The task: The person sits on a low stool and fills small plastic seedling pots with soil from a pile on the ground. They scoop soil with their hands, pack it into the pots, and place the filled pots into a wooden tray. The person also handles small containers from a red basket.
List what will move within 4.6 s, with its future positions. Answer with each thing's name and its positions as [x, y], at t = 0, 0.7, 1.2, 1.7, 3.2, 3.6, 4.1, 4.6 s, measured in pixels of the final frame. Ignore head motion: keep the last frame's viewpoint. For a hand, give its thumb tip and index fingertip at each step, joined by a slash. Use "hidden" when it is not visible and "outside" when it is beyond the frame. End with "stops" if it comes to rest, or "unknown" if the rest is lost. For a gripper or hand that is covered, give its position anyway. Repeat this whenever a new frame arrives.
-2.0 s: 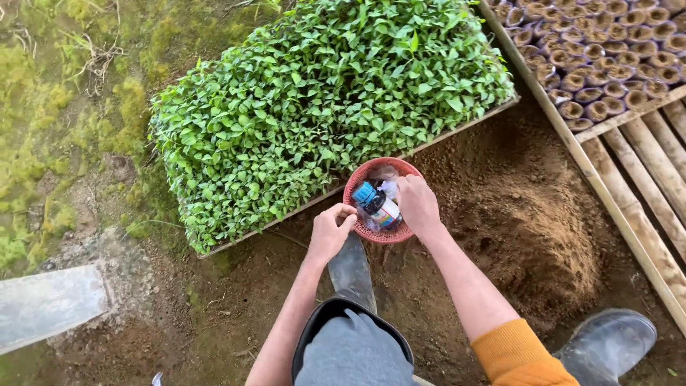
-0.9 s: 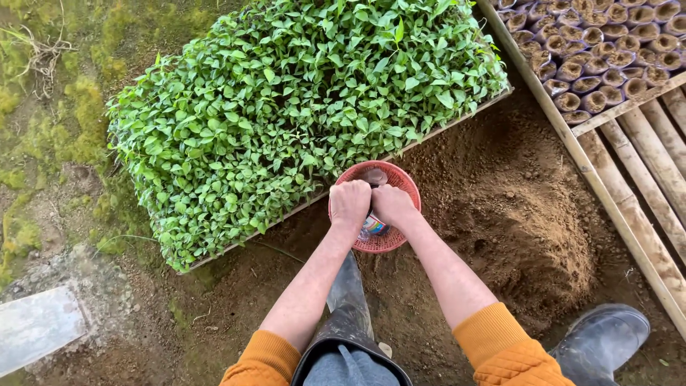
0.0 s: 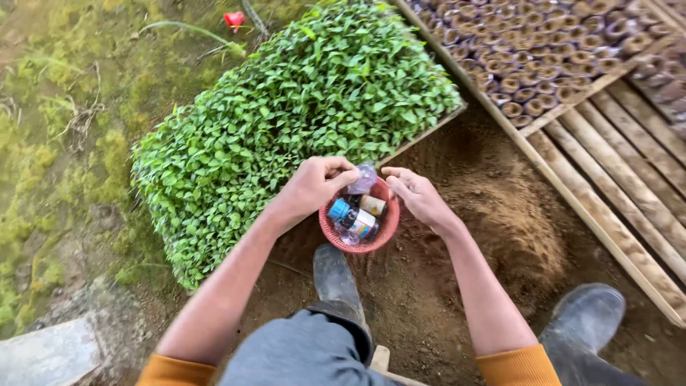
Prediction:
small translucent purple plastic seedling bag: [363, 179] [523, 200] [490, 229] [479, 234] [471, 239] [452, 236] [457, 254] [462, 270]
left hand: [360, 177]/[361, 177] [516, 191]/[520, 196] [483, 209]/[483, 198] [478, 233]/[477, 226] [476, 237]/[469, 222] [448, 226]/[453, 212] [456, 295]/[446, 279] [472, 300]/[463, 290]
right hand: [390, 178]/[383, 170] [555, 199]/[541, 197] [500, 225]/[497, 227] [480, 231]/[477, 233] [475, 234]/[471, 233] [487, 220]/[485, 215] [498, 279]/[478, 260] [465, 263]/[465, 251]

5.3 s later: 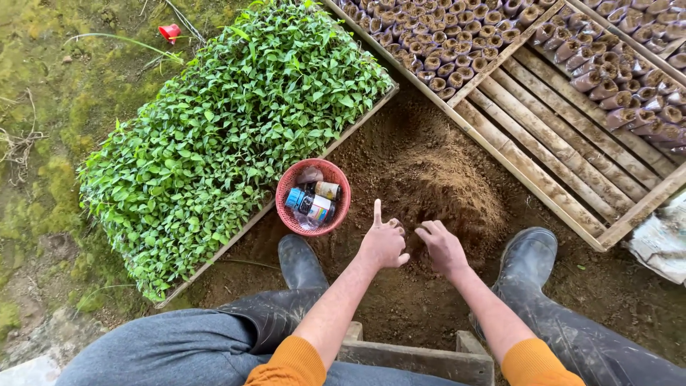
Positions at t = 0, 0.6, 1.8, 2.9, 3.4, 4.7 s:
left hand: [407, 257]/[398, 247] [409, 261]/[393, 246] [422, 248]/[406, 237] [419, 241]/[412, 231] [408, 240]/[398, 232] [411, 250]/[401, 240]
right hand: [430, 237]/[418, 232] [413, 222]/[408, 215] [444, 227]/[448, 230] [417, 209]/[423, 209] [406, 238]/[408, 205] [423, 236]/[418, 225]

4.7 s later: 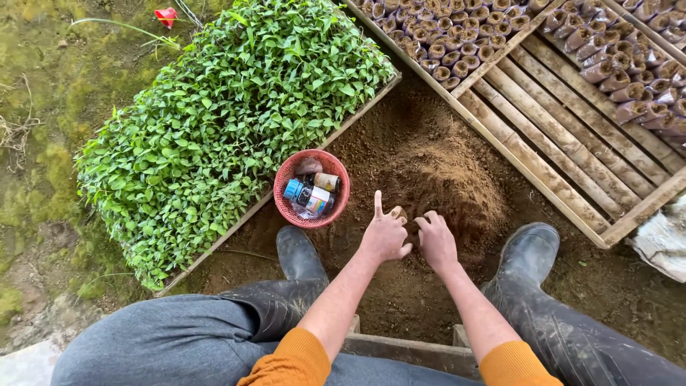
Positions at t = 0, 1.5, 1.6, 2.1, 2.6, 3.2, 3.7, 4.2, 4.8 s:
left hand: [410, 246]/[400, 236] [412, 250]/[401, 236] [414, 247]/[404, 235] [426, 245]/[416, 229] [404, 246]/[391, 232] [423, 244]/[416, 226] [421, 247]/[408, 232] [416, 246]/[400, 232] [428, 246]/[422, 222]
right hand: [422, 231]/[418, 221] [429, 224]/[419, 220] [434, 217]/[426, 212] [432, 228]/[420, 214] [399, 231]/[399, 211] [411, 211]/[405, 208] [433, 223]/[404, 210] [426, 234]/[413, 214] [415, 222]/[407, 212]

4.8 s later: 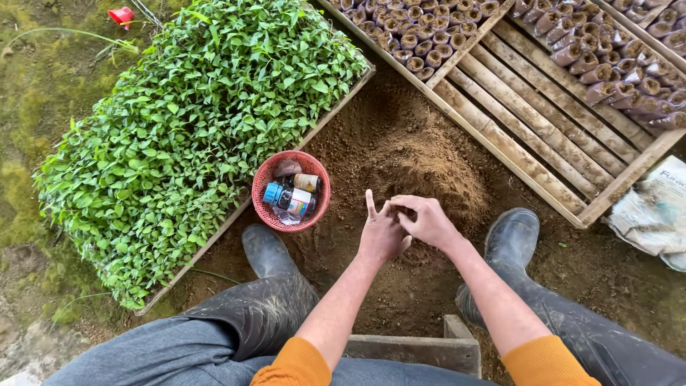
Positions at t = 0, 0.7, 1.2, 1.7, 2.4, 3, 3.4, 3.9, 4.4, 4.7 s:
small translucent purple plastic seedling bag: [400, 218] [402, 211] [395, 200] [370, 197] [400, 205] [395, 206] [396, 208] [394, 207] [370, 203] [357, 206]
left hand: [413, 238]/[406, 215] [398, 212]/[393, 216] [388, 185]/[403, 194] [367, 182]/[378, 189] [399, 188]/[414, 197] [399, 190]/[408, 199] [404, 190]/[405, 202] [403, 186]/[404, 196] [376, 186]/[384, 195] [360, 189]/[368, 198]
right hand: [399, 215]/[390, 205] [409, 210]/[409, 208] [406, 199]/[401, 187] [397, 222]/[391, 221] [423, 204]/[420, 193] [405, 211]/[405, 208] [403, 209]/[401, 203] [414, 206]/[393, 194] [407, 216]/[401, 200] [410, 223]/[400, 220]

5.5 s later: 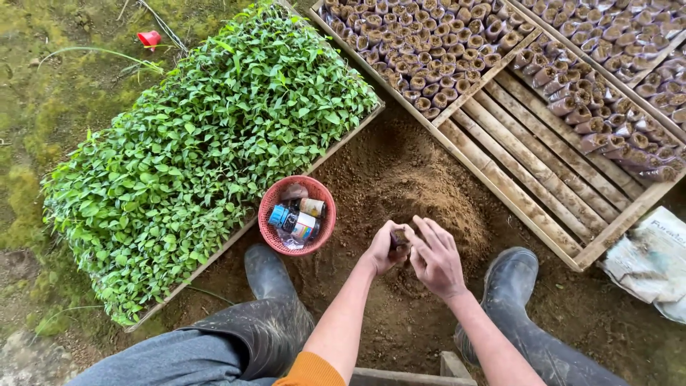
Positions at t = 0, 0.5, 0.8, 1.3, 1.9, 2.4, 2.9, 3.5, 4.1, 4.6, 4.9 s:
small translucent purple plastic seedling bag: [399, 239] [403, 242] [405, 244] [406, 236] [407, 236] [404, 238] [369, 221] [386, 231] [406, 235] [403, 236] [398, 242]
left hand: [400, 225]/[410, 236] [403, 228]/[414, 232] [405, 231]/[407, 238] [404, 225]/[413, 231] [409, 224]/[414, 233] [405, 224]/[408, 232] [372, 205]/[382, 212] [387, 215]/[399, 226] [410, 222]/[417, 230] [406, 222]/[418, 232] [401, 229]/[411, 238]
right hand: [414, 246]/[404, 231] [398, 240]/[402, 231] [408, 235]/[407, 235] [414, 238]/[416, 242] [414, 231]/[414, 234] [410, 229]/[411, 228] [399, 260]/[389, 241] [399, 228]/[393, 223] [423, 242]/[404, 225] [424, 245]/[399, 230] [420, 249]/[401, 237]

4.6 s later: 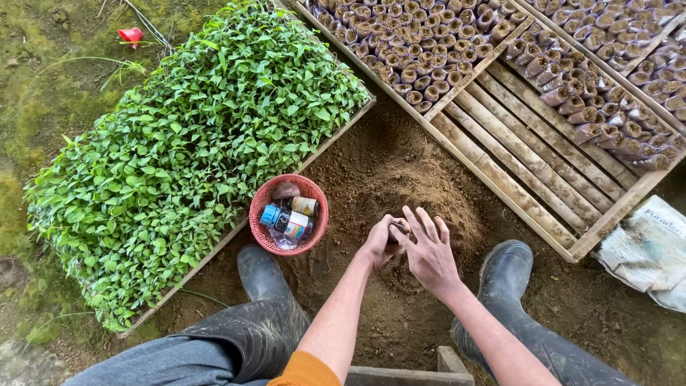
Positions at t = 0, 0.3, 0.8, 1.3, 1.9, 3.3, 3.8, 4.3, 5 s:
small translucent purple plastic seedling bag: [396, 234] [390, 240] [393, 237] [392, 239] [400, 240] [516, 50] [515, 52] [519, 46] hidden
left hand: [398, 220]/[410, 229] [393, 226]/[404, 235] [396, 222]/[405, 231] [392, 222]/[395, 231] [391, 221]/[410, 235] unknown
right hand: [416, 242]/[390, 228] [413, 247]/[393, 235] [413, 246]/[394, 236] [404, 244]/[391, 225] [394, 245]/[394, 231] [503, 55]/[517, 56] [505, 62]/[513, 54] [517, 92]/[541, 75] [393, 256]/[386, 231]

